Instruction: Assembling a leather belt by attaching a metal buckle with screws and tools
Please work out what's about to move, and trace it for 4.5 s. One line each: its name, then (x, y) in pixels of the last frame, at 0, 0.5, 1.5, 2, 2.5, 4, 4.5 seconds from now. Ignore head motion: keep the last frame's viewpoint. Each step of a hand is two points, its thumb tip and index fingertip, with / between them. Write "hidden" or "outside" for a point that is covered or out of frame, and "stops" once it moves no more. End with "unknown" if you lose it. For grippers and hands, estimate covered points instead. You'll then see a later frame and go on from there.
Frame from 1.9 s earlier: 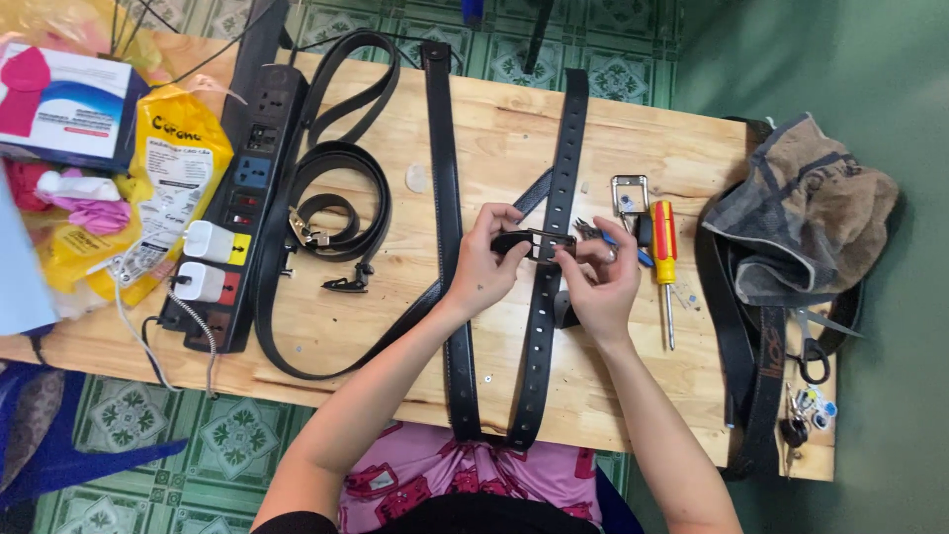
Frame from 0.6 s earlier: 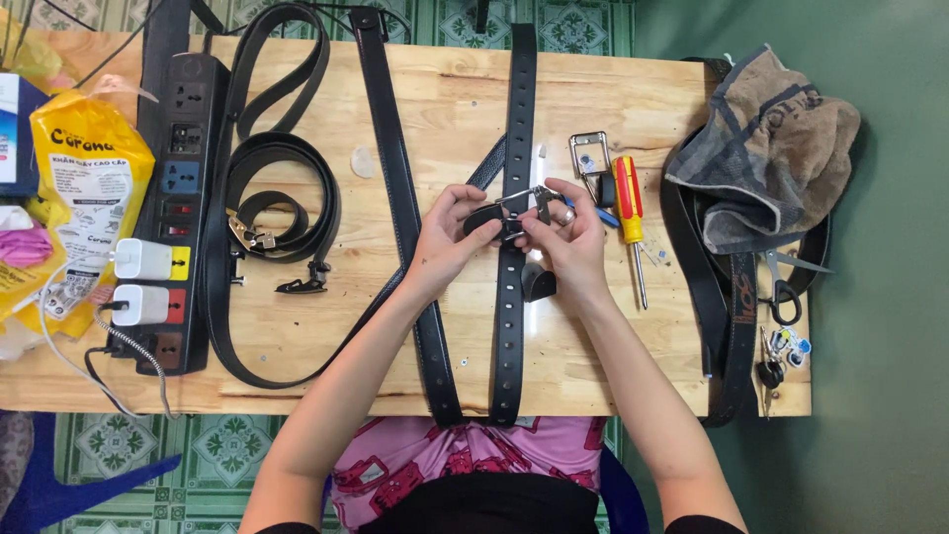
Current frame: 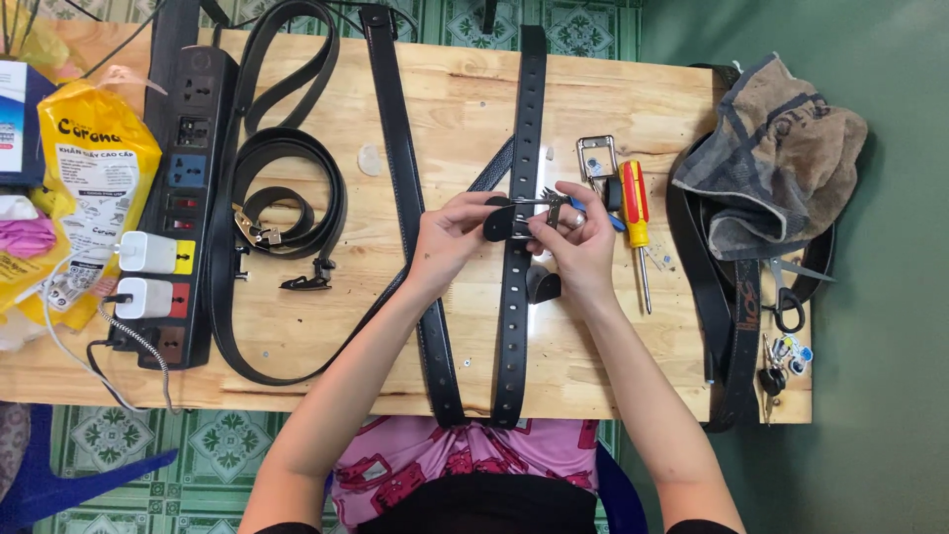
metal buckle with black leather tab: (519, 218) (519, 228) (507, 232) (509, 227) (493, 231) (523, 222) (526, 220)
left hand: (502, 225)/(500, 207) (510, 234)/(512, 219) (501, 235)/(495, 231) (497, 224)/(493, 221) (496, 229)/(495, 221) (491, 229)/(502, 210) (484, 230)/(498, 217)
right hand: (531, 225)/(558, 186) (525, 228)/(554, 192) (526, 238)/(531, 215) (520, 238)/(532, 221) (509, 246)/(521, 226) (547, 225)/(552, 212) (548, 218)/(560, 206)

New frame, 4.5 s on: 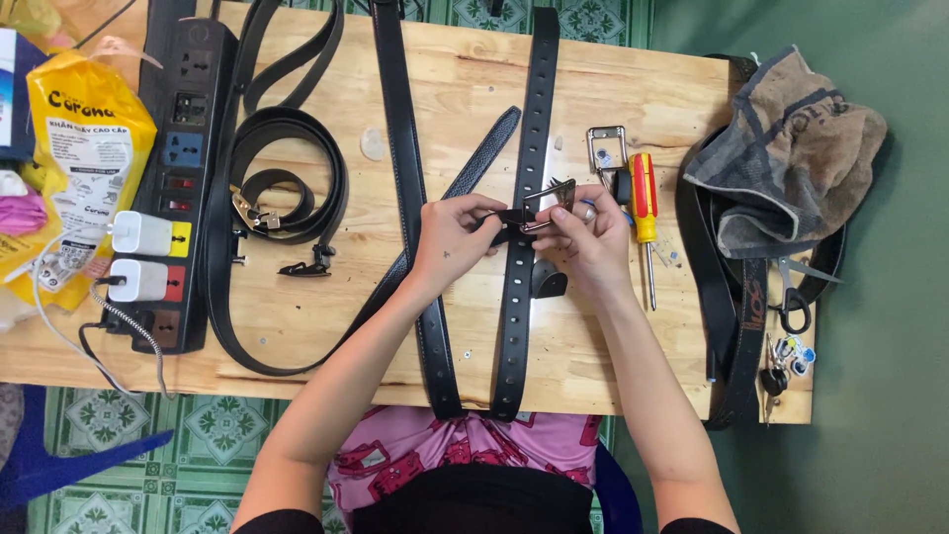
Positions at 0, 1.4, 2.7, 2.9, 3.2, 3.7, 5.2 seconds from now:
metal buckle with black leather tab: (534, 212) (518, 214) (531, 210) (527, 210) (522, 213) (523, 220) (512, 211)
left hand: (491, 221)/(506, 208) (494, 209)/(508, 199) (500, 208)/(496, 178) (494, 202)/(501, 187) (514, 225)/(500, 202) (513, 222)/(508, 182) (504, 208)/(498, 178)
right hand: (557, 210)/(569, 198) (541, 215)/(550, 205) (533, 219)/(550, 191) (533, 218)/(542, 206) (536, 220)/(547, 187) (536, 230)/(538, 192) (527, 231)/(536, 202)

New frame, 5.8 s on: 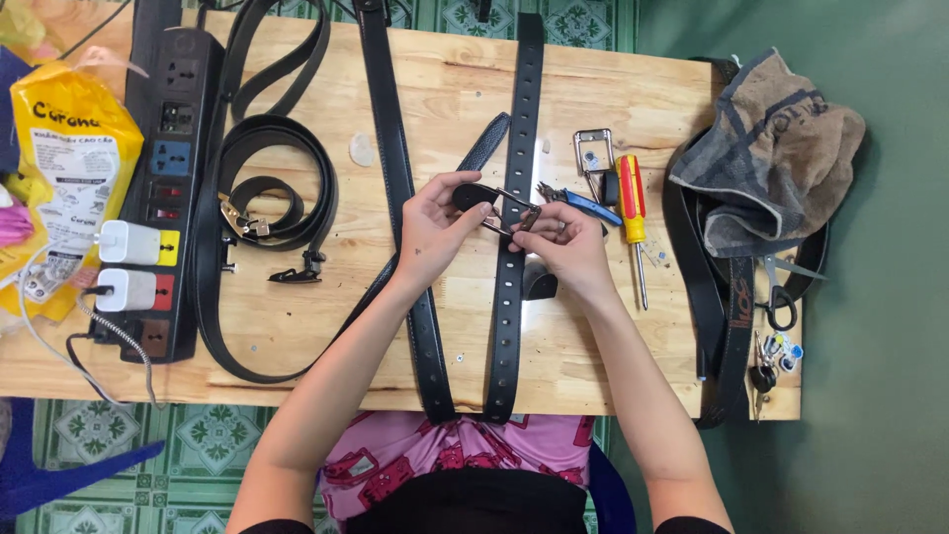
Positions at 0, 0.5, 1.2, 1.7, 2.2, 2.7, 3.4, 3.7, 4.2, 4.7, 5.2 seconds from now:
metal buckle with black leather tab: (498, 209) (500, 208) (505, 214) (510, 215) (509, 212) (507, 214) (509, 227) (511, 233) (507, 244) (512, 222) (496, 216)
left hand: (489, 206)/(478, 171) (490, 206)/(480, 180) (493, 213)/(478, 193) (498, 216)/(492, 192) (497, 215)/(492, 191) (498, 218)/(490, 193) (500, 232)/(498, 208) (503, 241)/(501, 212) (504, 259)/(501, 230) (498, 228)/(493, 197) (485, 212)/(474, 188)
right hand: (512, 239)/(520, 215) (519, 239)/(526, 198) (527, 225)/(538, 191) (533, 222)/(541, 195) (535, 223)/(543, 188) (537, 216)/(544, 191) (534, 228)/(534, 192) (534, 231)/(534, 195) (528, 240)/(527, 209) (540, 227)/(547, 195) (513, 244)/(523, 208)

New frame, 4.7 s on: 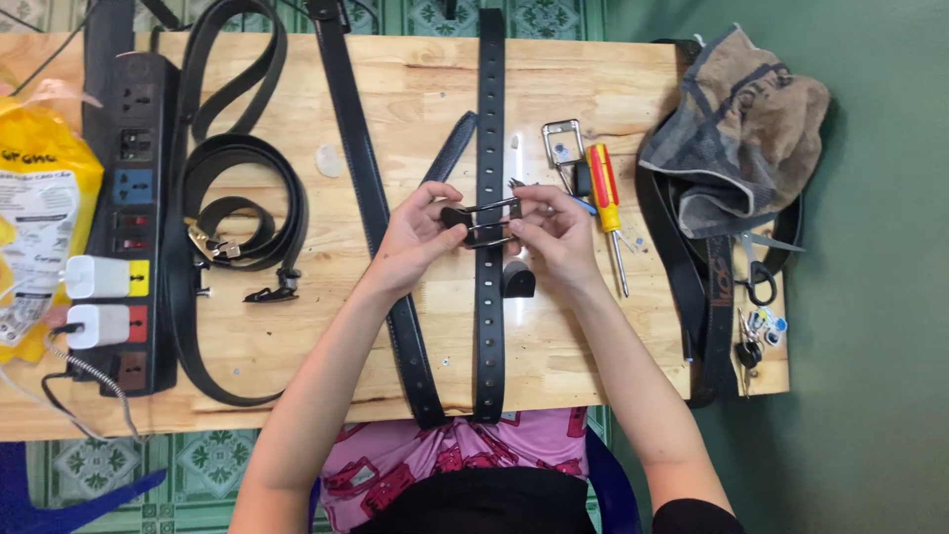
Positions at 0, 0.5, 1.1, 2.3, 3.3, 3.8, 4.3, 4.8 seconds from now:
left hand: (468, 230)/(460, 198) (455, 215)/(441, 191) (465, 221)/(462, 189) (462, 209)/(454, 188) (472, 227)/(463, 200) (458, 221)/(449, 201) (469, 218)/(452, 199) (473, 225)/(459, 203)
right hand: (510, 225)/(514, 192) (484, 244)/(491, 207) (502, 232)/(505, 203) (501, 224)/(504, 185) (500, 224)/(504, 204) (493, 225)/(497, 209) (493, 217)/(489, 199) (498, 219)/(489, 203)

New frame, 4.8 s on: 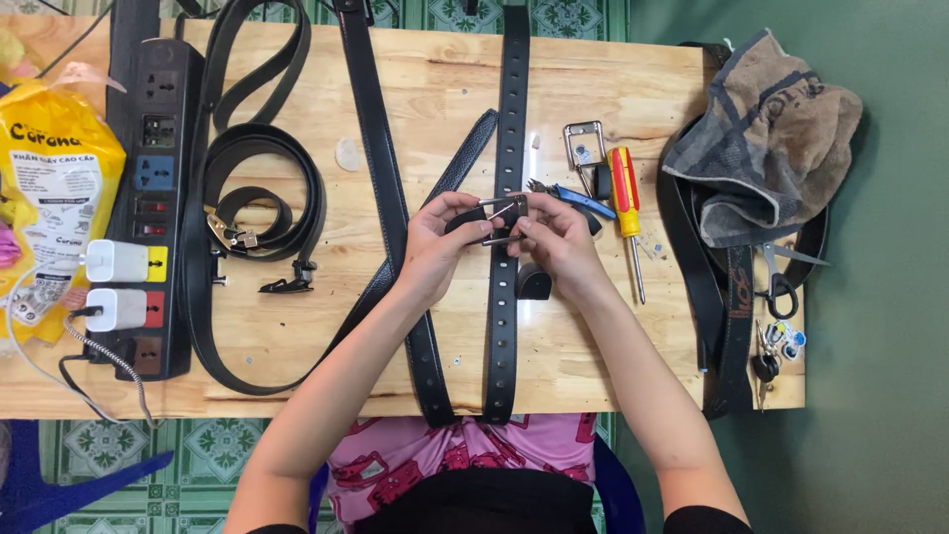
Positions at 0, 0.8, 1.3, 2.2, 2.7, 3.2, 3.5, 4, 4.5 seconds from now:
left hand: (493, 225)/(479, 202) (480, 227)/(469, 200) (478, 226)/(456, 196) (485, 220)/(485, 205) (493, 228)/(489, 213) (481, 217)/(477, 203) (484, 223)/(490, 189) (486, 227)/(492, 201) (484, 223)/(488, 203)
right hand: (518, 220)/(509, 203) (517, 227)/(508, 214) (512, 225)/(510, 219) (529, 212)/(519, 210) (519, 219)/(513, 215) stops

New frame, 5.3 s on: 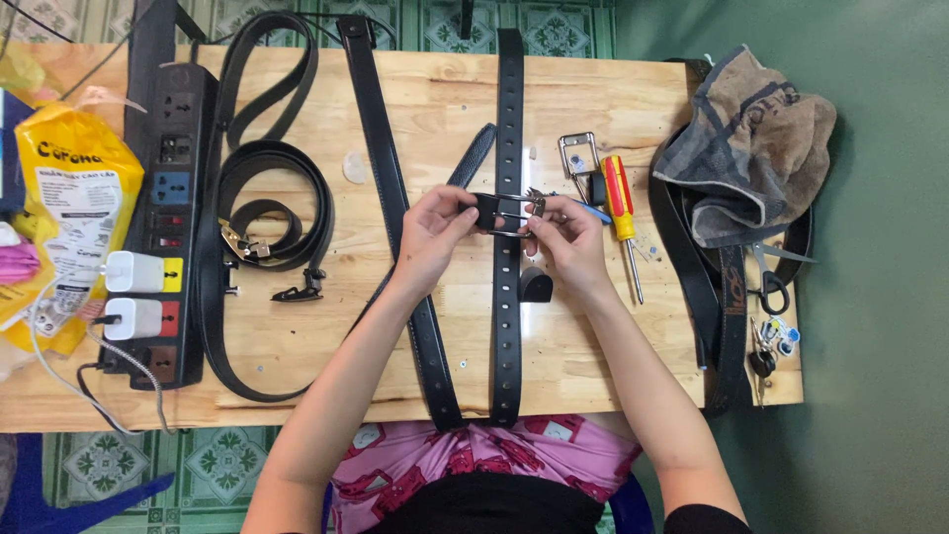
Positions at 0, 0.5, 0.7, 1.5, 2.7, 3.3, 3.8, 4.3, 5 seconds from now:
metal buckle with black leather tab: (506, 214) (498, 219) (496, 220) (479, 222) (495, 218) (511, 222) (563, 199) (614, 201) (622, 201)
left hand: (474, 211)/(474, 197) (487, 222)/(474, 195) (488, 225)/(470, 189) (472, 219)/(470, 199) (485, 221)/(486, 196) (507, 243)/(505, 207) (474, 210)/(481, 201) (521, 278)/(515, 223) (533, 269)/(539, 255)
right hand: (529, 219)/(525, 207) (525, 223)/(520, 212) (527, 223)/(524, 214) (506, 238)/(508, 222) (512, 231)/(528, 187) (532, 215)/(537, 187) (596, 185)/(615, 162) (637, 172)/(655, 159) (654, 174)/(674, 164)

